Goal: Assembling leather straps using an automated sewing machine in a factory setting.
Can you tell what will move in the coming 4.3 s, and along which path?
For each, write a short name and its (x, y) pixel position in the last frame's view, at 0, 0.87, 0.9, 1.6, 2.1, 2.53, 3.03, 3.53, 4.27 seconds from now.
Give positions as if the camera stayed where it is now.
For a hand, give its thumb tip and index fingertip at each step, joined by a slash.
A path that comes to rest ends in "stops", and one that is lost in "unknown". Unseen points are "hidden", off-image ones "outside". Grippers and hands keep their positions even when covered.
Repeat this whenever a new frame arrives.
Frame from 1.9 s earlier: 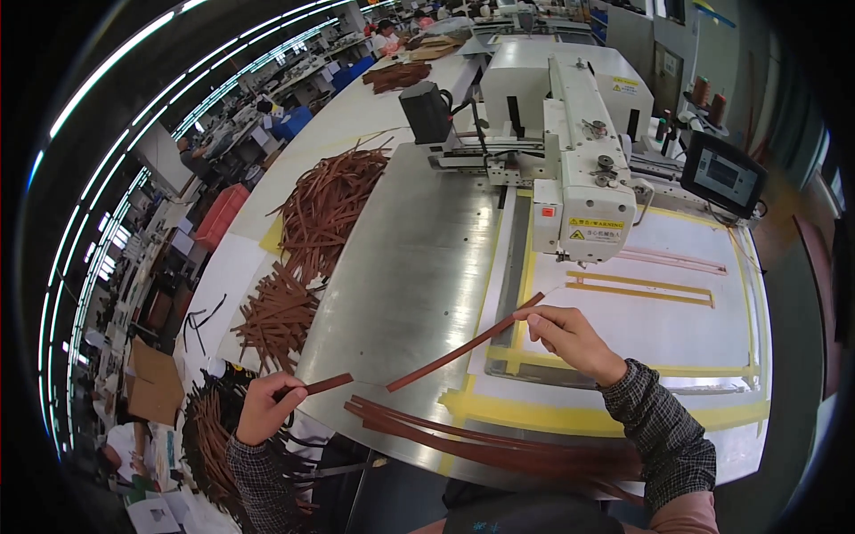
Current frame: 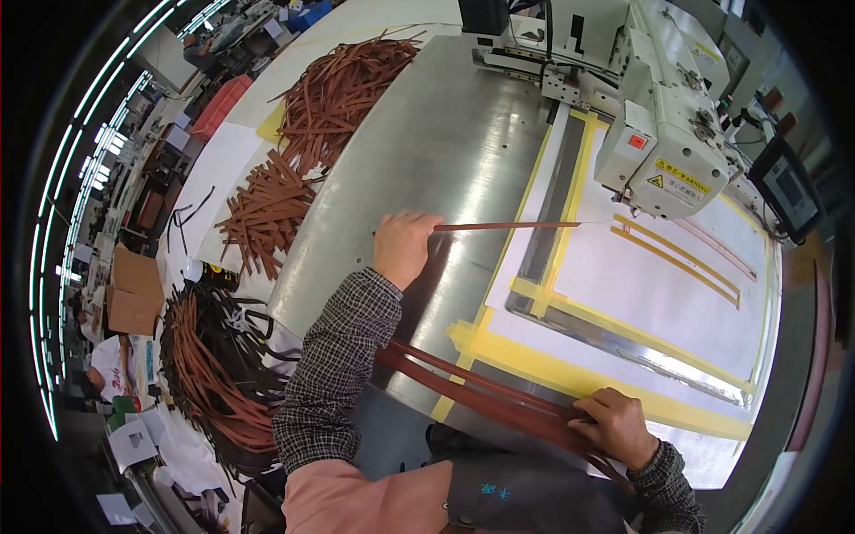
long brown leather strap: (488, 383) (521, 399) (523, 395) (671, 326) (689, 330) (680, 335) (685, 329) (681, 331) (678, 331)
red and black thread snips: hidden hidden hidden hidden (625, 321) (626, 322) (626, 302) (611, 309) (610, 313)
left hand: (430, 233)/(442, 222) (481, 381)/(482, 372) (480, 373)/(482, 364) (544, 302)/(552, 289) (587, 319)/(593, 309) (582, 319)/(587, 309) (586, 298)/(590, 287) (582, 290)/(582, 280) (583, 301)/(584, 296)
right hand: (577, 423)/(582, 409) (567, 421)/(575, 411) (571, 420)/(578, 411) (740, 359)/(747, 347) (617, 321)/(624, 301) (624, 327)/(619, 309) (617, 305)/(618, 300) (601, 309)/(603, 301) (599, 310)/(602, 306)

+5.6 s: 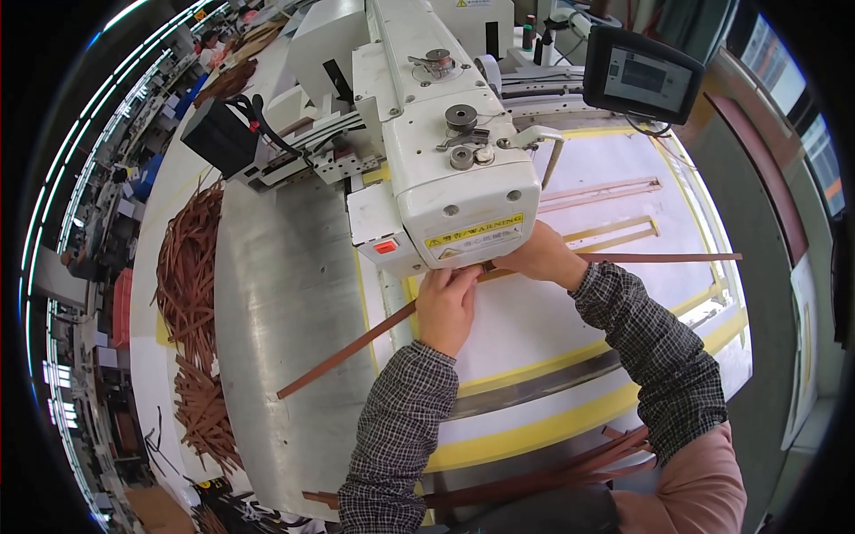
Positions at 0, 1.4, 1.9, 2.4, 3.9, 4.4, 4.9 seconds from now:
long brown leather strap: (601, 258) (614, 257) (630, 250) (551, 360) (553, 368) (552, 353) (564, 254)
red and black thread snips: hidden (531, 254) (780, 248) (568, 243) (538, 251) (568, 243) (639, 230)
right hand: (491, 256)/(499, 246) (525, 268)/(530, 256) (776, 235)/(779, 239) (548, 250)/(552, 247) (520, 257)/(537, 259) (552, 248)/(566, 241) (622, 230)/(633, 230)

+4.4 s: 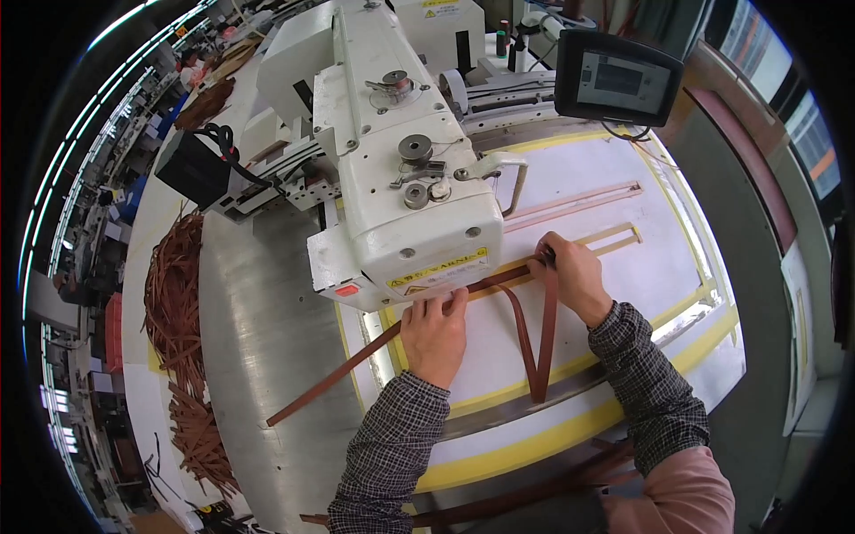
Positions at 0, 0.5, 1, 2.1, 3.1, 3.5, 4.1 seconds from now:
long brown leather strap: (534, 370) (543, 268) (540, 263) stops
red and black thread snips: (546, 256) (620, 237) (626, 258) (552, 279) (466, 319) (472, 318) (472, 312)
right hand: (530, 263)/(544, 255) (603, 238)/(614, 237) (622, 251)/(624, 229) (544, 279)/(562, 254) (470, 315)/(468, 284) stops

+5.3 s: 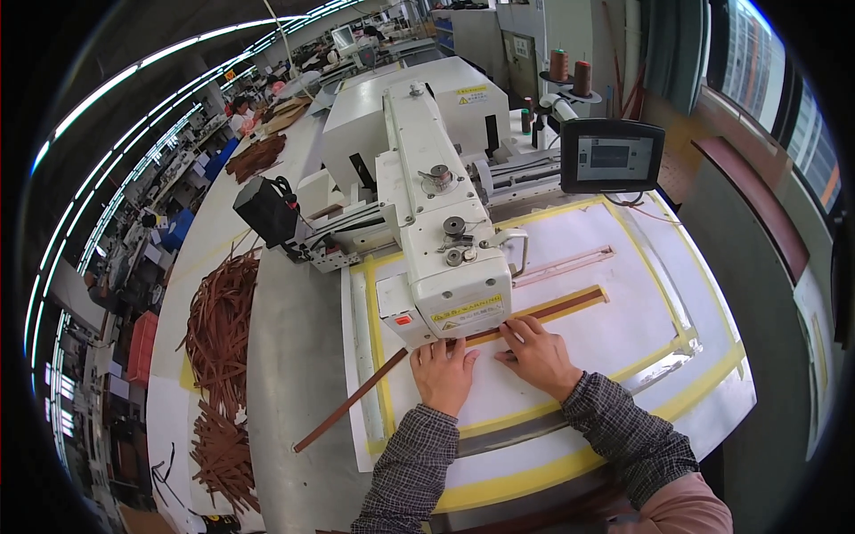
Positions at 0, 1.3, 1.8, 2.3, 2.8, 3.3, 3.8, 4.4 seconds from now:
long brown leather strap: (524, 320) (472, 338) (448, 344) (428, 350) (414, 353) (412, 354) (436, 348) (443, 348)
left hand: (473, 354)/(460, 338) (477, 357)/(470, 336) (462, 356)/(457, 340) (472, 355)/(468, 336) (472, 358)/(476, 332) (466, 358)/(471, 334) (468, 358)/(467, 342) (499, 339)/(496, 326)
right hand: (500, 356)/(506, 328) (499, 358)/(507, 329) (509, 351)/(517, 327) (504, 356)/(508, 331) (491, 363)/(490, 342) (487, 364)/(484, 343) (524, 350)/(517, 332) (515, 333)/(514, 312)

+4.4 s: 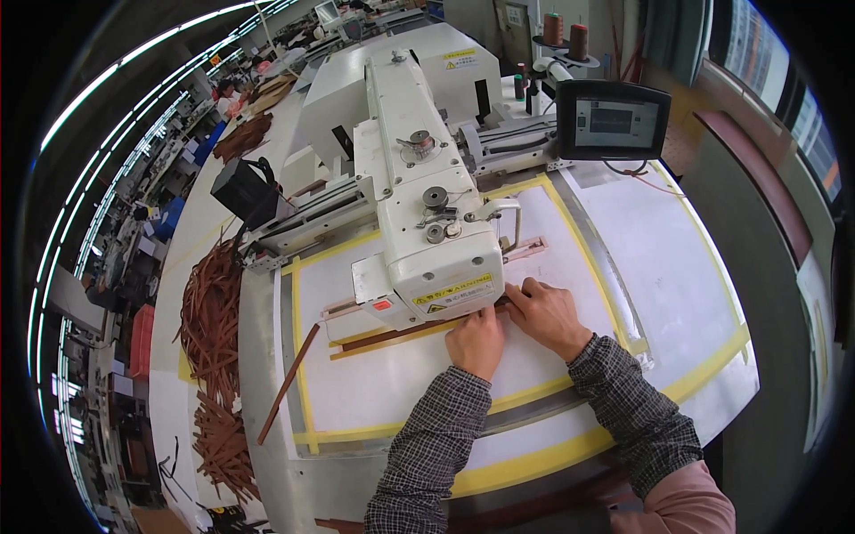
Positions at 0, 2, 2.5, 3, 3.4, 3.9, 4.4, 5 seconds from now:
long brown leather strap: (434, 326) (545, 280) (537, 282) (524, 289) (510, 294) (493, 302) (472, 307) (444, 315)
red and black thread snips: hidden (497, 322) (504, 319) (510, 319) (508, 319) (521, 311) (512, 317) (512, 322)
left hand: (493, 314)/(488, 301) (480, 335)/(479, 329) (473, 335)/(474, 328) (463, 329)/(455, 314) (465, 325)/(455, 311) (459, 325)/(451, 310) (461, 328)/(454, 314) (465, 330)/(458, 314)
right hand: (509, 308)/(507, 286) (502, 322)/(488, 304) (503, 320)/(495, 301) (506, 318)/(503, 303) (508, 315)/(507, 302) (520, 306)/(522, 290) (510, 315)/(508, 300) (505, 320)/(504, 295)

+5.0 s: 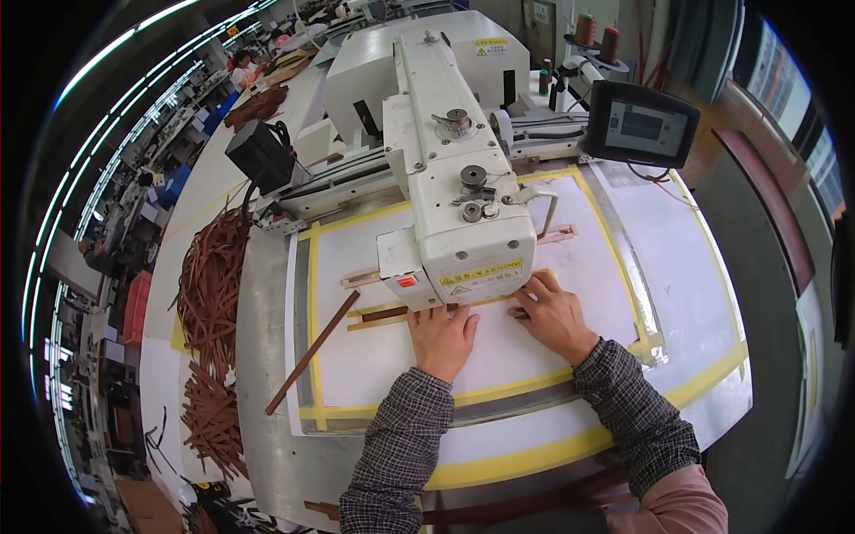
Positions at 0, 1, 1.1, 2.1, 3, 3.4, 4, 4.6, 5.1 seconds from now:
short brown leather strap: (311, 351) (311, 351) (311, 351) (296, 331) (277, 513) outside hidden hidden hidden
long brown leather strap: (454, 300) (419, 309) (419, 309) (424, 304) (455, 396) (466, 388) (467, 406) (461, 384) (376, 363)
red and black thread snips: (521, 314) (512, 316) (511, 316) (516, 337) (452, 398) (395, 452) hidden hidden hidden
left hand: (474, 317)/(467, 301) (482, 321)/(472, 301) (481, 321)/(471, 301) (297, 327)/(295, 321) (298, 470)/(295, 456) (316, 472)/(314, 461) (271, 443)/(266, 432) (430, 418)/(432, 402) (417, 466)/(412, 444)
right hand: (515, 311)/(515, 286) (507, 312)/(506, 293) (506, 312)/(504, 294) (510, 332)/(506, 321) (427, 361)/(406, 381) (387, 454)/(385, 458) (490, 469)/(486, 446) (546, 499)/(546, 490) (541, 493)/(541, 486)

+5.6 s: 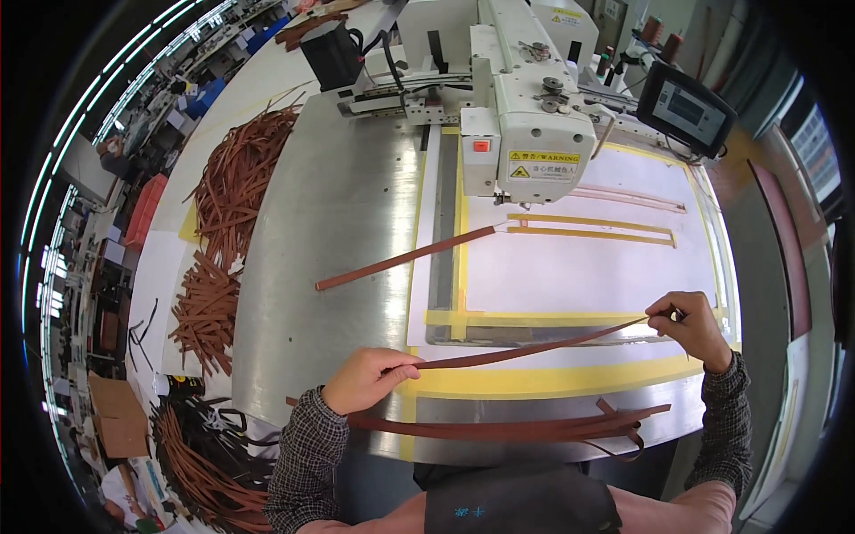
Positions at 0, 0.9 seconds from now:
long brown leather strap: (534, 348) (638, 253)
red and black thread snips: (675, 315) (525, 281)
left hand: (415, 374)/(419, 363) (475, 294)/(480, 286)
right hand: (650, 325)/(649, 315) (511, 284)/(514, 279)

